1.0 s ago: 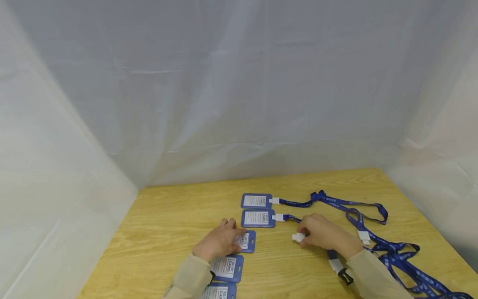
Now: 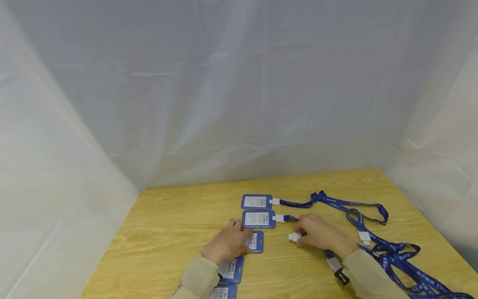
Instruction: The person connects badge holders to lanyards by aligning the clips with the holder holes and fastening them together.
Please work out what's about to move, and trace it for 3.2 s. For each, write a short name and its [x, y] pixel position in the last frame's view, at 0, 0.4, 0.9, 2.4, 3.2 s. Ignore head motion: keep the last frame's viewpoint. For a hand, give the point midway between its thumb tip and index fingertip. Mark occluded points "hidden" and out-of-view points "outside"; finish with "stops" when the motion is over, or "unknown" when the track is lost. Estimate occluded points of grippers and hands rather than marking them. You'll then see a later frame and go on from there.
blue badge holder: [247, 242] [250, 241] [251, 241] [260, 240] [261, 239]
blue lanyard with white clip: [295, 238] [292, 237] [289, 237] [282, 239] [281, 238]
left hand: [247, 237] [248, 237] [250, 237] [258, 236] [261, 236]
right hand: [286, 236] [283, 237] [280, 237] [273, 237] [273, 238]

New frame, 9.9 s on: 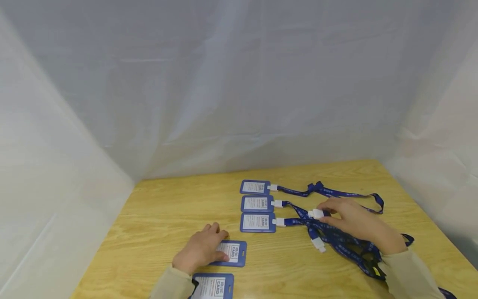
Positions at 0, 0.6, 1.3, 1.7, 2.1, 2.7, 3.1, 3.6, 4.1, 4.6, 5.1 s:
blue badge holder: [227, 252] [231, 252] [238, 248] [244, 247] [248, 246] [250, 246] [251, 245] [253, 245] [255, 245] stops
blue lanyard with white clip: [316, 213] [315, 218] [310, 224] [308, 229] [304, 233] [292, 240] [287, 241] [282, 241] stops
left hand: [224, 244] [225, 250] [231, 247] [236, 246] [239, 246] [240, 246] [242, 246] [245, 245] [247, 244] [250, 242] [251, 242]
right hand: [309, 212] [308, 216] [303, 223] [301, 227] [297, 231] [286, 237] [281, 239] [275, 239] [273, 241] stops

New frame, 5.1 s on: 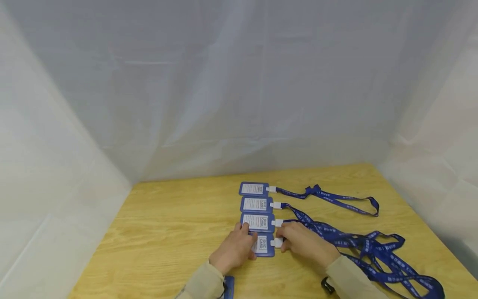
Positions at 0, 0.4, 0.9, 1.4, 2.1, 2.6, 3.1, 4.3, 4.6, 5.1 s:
blue lanyard with white clip: [317, 247] [317, 247] [318, 249] [314, 244] [316, 249] [310, 237] [315, 217] [310, 243] [312, 243] [312, 248]
left hand: [250, 243] [249, 245] [250, 242] [251, 242] [251, 242] [251, 242] [251, 242] [232, 253] [216, 277] [211, 284]
right hand: [269, 242] [281, 224] [312, 248] [306, 238] [304, 243] [301, 233] [307, 215] [302, 238] [304, 241] [304, 246]

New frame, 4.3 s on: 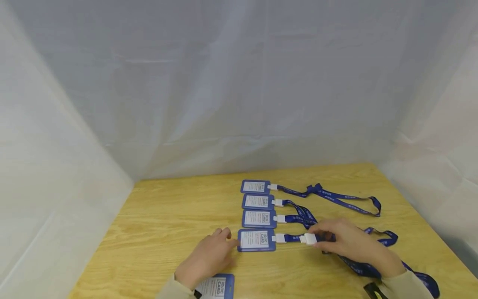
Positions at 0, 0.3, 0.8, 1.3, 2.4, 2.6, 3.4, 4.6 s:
blue badge holder: [213, 288] [213, 288] [218, 280] [230, 278] [250, 275] [252, 275] [257, 272] [264, 268]
blue lanyard with white clip: [308, 239] [310, 239] [310, 245] [311, 248] [306, 251] [304, 252] [297, 257] [290, 263]
left hand: [232, 248] [216, 272] [211, 278] [224, 274] [242, 273] [244, 273] [249, 271] [255, 267]
right hand: [301, 235] [303, 238] [303, 243] [303, 244] [299, 247] [296, 248] [290, 254] [282, 260]

